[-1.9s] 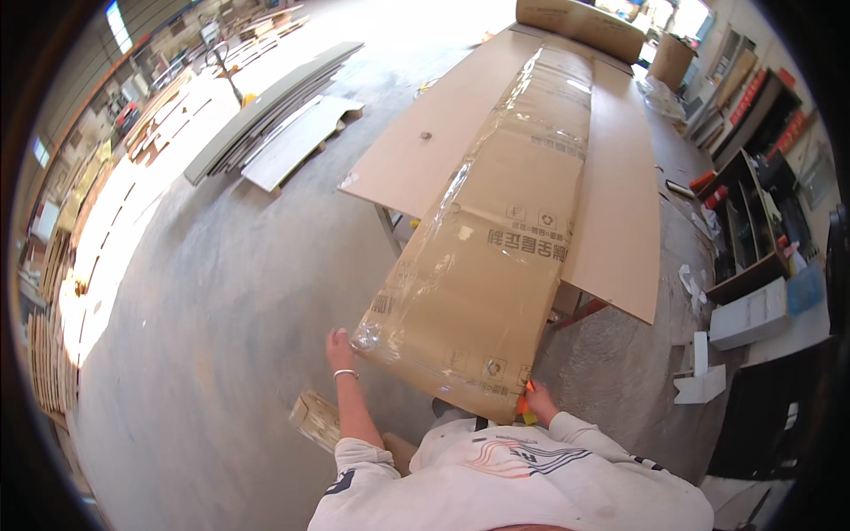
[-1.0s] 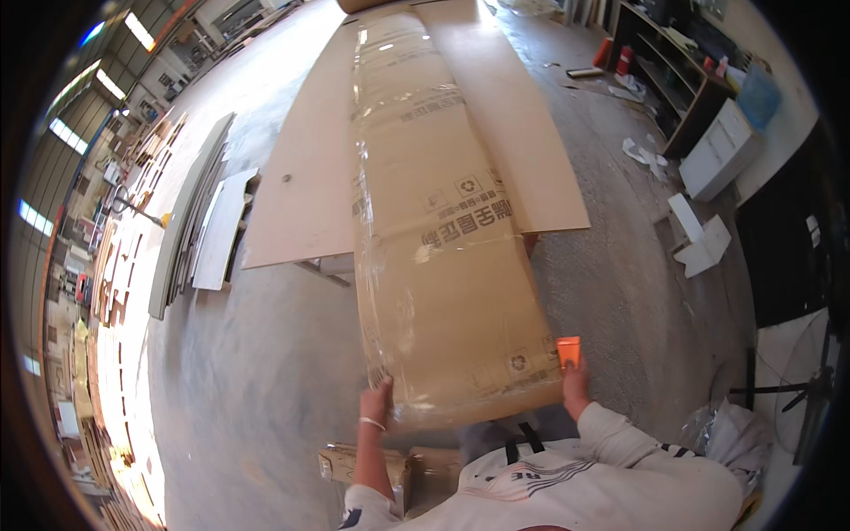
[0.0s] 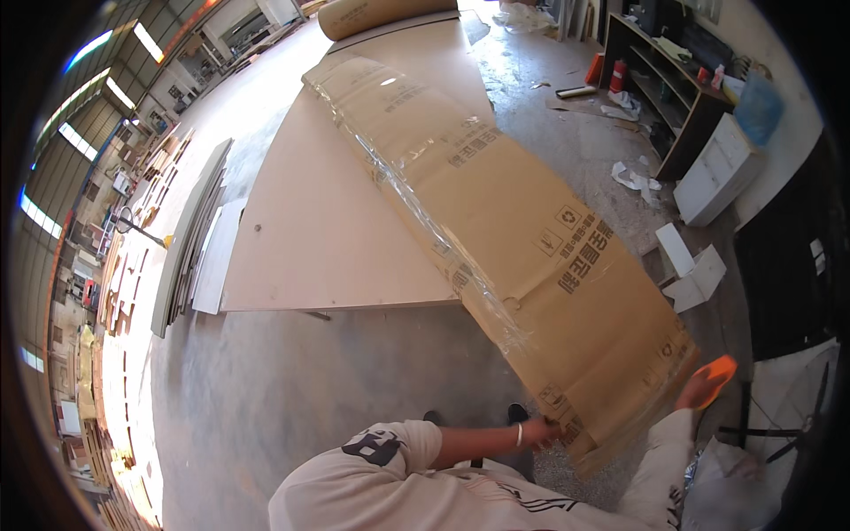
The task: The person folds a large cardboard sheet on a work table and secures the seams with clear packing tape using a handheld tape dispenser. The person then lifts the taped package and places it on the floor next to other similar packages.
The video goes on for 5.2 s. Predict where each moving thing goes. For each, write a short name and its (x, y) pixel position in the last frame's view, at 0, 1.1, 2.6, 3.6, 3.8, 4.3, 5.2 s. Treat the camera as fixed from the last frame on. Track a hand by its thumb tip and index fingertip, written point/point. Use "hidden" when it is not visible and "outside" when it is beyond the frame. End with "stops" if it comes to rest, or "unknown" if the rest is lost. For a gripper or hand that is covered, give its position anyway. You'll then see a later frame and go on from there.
long cardboard-wrapped package: (471, 199) (521, 217) (499, 194) (453, 221) (352, 255) (352, 255) (269, 360)
orange tape dispenser with tape roll: (715, 378) (669, 425) (686, 148) (650, 97) (592, 180) (412, 274) (253, 364)
left hand: (567, 428)/(559, 427) (548, 388)/(590, 360) (663, 184)/(656, 161) (614, 291)/(595, 291) (620, 370)/(605, 371) (522, 446)/(511, 449) (250, 464)/(263, 463)
right hand: (710, 371)/(727, 372) (659, 415)/(682, 421) (681, 155)/(684, 141) (635, 92)/(634, 81) (581, 184)/(571, 157) (420, 272)/(405, 240) (290, 358)/(267, 343)

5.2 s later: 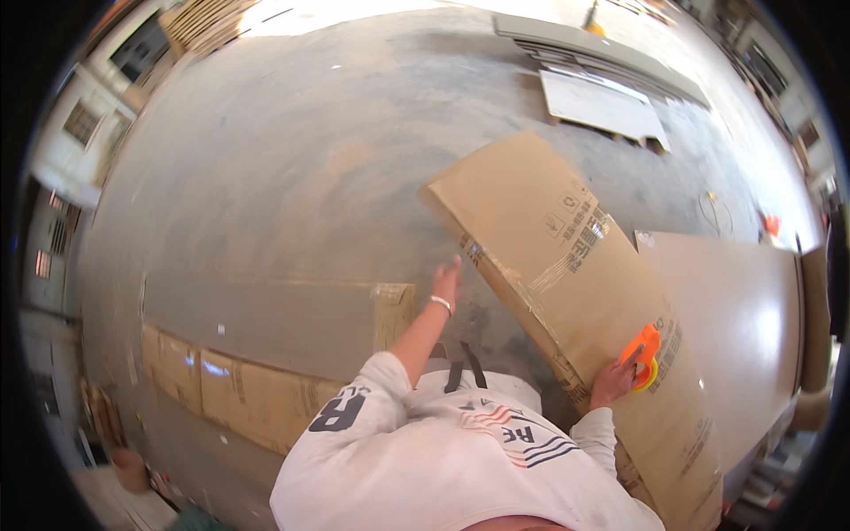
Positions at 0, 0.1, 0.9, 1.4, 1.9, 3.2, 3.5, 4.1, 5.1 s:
long cardboard-wrapped package: (614, 319) (613, 308) (623, 283) (628, 280) (610, 287) (607, 285) (609, 283) (611, 279) (604, 282)
orange tape dispenser with tape roll: (641, 358) (642, 360) (585, 236) (586, 244) stops
left hand: (455, 258)/(452, 264) (458, 219)/(457, 230) (449, 154)/(446, 148) (548, 210)/(587, 199) (558, 174)/(560, 177) (543, 168)/(549, 162) (546, 168)/(547, 166) (547, 164)/(541, 158) (548, 163)/(539, 160)
right hand: (621, 359)/(645, 345) (619, 366)/(643, 353) (600, 285)/(596, 274) (508, 276)/(504, 310) (479, 231)/(481, 250) (466, 240)/(465, 250) stops

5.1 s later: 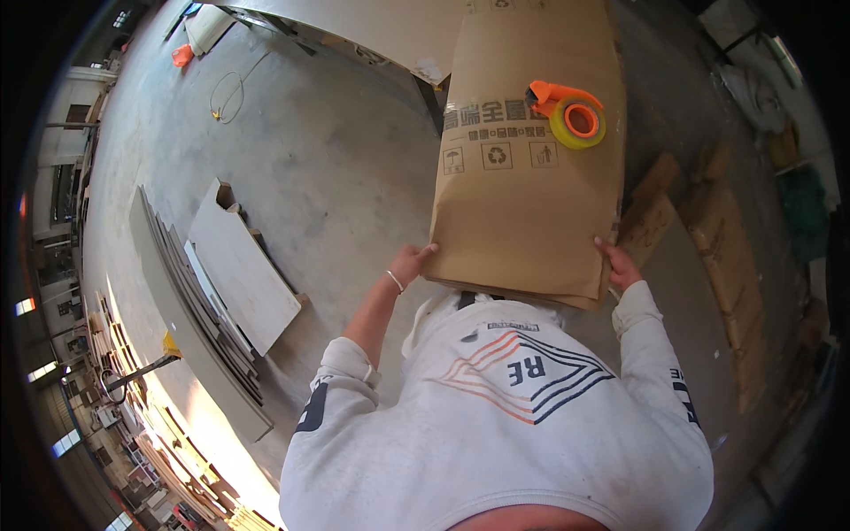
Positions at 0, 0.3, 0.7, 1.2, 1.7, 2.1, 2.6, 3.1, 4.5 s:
long cardboard-wrapped package: (531, 86) (529, 84) (534, 87) (535, 77) (533, 75) (529, 77) (535, 78) (532, 78) (522, 48)
left hand: (435, 243)/(432, 257) (446, 216)/(446, 218) (450, 203)/(447, 211) (451, 215)/(451, 221) (450, 225)/(453, 227) (444, 253)/(434, 213) (464, 199)/(441, 180) (455, 179)/(433, 174) (536, 165)/(516, 139)
right hand: (596, 239)/(587, 236) (594, 243)/(587, 237) (592, 249)/(584, 245) (598, 260)/(589, 256) (604, 253)/(601, 263) (621, 260)/(608, 261) (627, 237)/(624, 232) (625, 229)/(624, 227) (605, 124)/(610, 97)

